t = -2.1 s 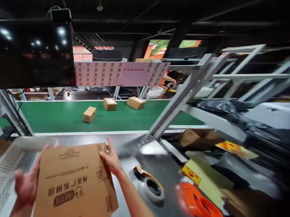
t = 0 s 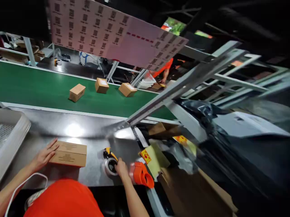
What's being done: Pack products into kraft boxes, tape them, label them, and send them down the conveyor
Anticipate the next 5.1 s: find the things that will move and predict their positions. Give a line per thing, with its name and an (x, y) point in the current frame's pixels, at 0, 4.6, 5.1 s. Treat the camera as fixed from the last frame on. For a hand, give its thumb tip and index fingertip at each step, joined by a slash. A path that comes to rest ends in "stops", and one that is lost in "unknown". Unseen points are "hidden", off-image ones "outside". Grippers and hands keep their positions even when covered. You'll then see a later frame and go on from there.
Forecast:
printed kraft box: (68, 154) (74, 158) (65, 162)
right hand: (117, 163)/(116, 158) (84, 149)/(91, 142) (51, 169)/(42, 164)

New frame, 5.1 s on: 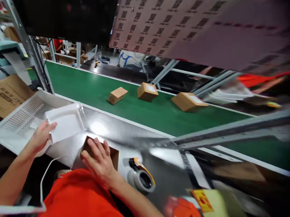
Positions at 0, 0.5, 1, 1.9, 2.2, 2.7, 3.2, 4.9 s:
printed kraft box: (102, 154) (101, 157) (104, 155) (105, 156) (105, 158) (98, 155) (96, 156) (104, 153)
yellow tape dispenser: (142, 175) (142, 175) (142, 175) (140, 171) (140, 179) (106, 158) (107, 157) (126, 170)
white packaged product: (66, 122) (97, 152) (99, 158) hidden hidden hidden hidden hidden
right hand: (89, 155)/(85, 146) (103, 160)/(99, 154) (113, 170)/(120, 162) (138, 172)/(141, 165) (143, 177)/(146, 175) (112, 164)/(109, 155) (115, 168)/(107, 156) (128, 177)/(121, 166)

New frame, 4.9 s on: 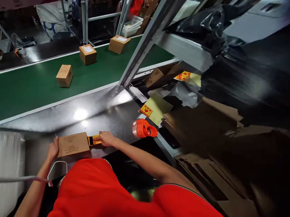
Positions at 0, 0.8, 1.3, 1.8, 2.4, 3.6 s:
printed kraft box: (73, 145) (58, 142) (58, 144) (57, 141) stops
yellow tape dispenser: (95, 140) hidden hidden (102, 134) stops
white shipping label: hidden outside outside (63, 154) (66, 156) (66, 161)
left hand: (58, 136)/(60, 147) outside/(4, 164) outside (46, 157)/(49, 156) (57, 157)/(59, 155) (53, 159)/(58, 160)

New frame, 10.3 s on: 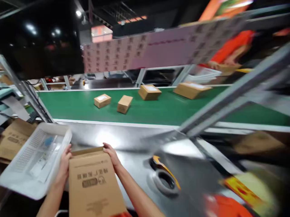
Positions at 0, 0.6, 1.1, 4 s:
printed kraft box: (94, 184) (104, 170) (109, 177) (109, 178)
yellow tape dispenser: (165, 177) (165, 177) (152, 172) (143, 197)
left hand: (74, 153)/(75, 148) (88, 161)/(91, 154) (92, 169)/(95, 162) (96, 154)/(96, 168)
right hand: (103, 147)/(100, 145) (125, 172)/(123, 160) (158, 174)/(159, 171) (147, 205)/(134, 192)

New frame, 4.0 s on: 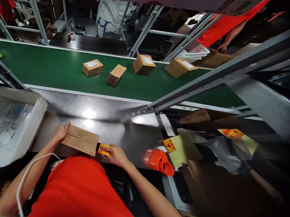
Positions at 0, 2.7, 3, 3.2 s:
printed kraft box: (81, 140) (79, 130) (77, 131) (76, 130)
yellow tape dispenser: (105, 151) (115, 136) stops
right hand: (107, 154)/(100, 146) (90, 135)/(89, 140) unknown

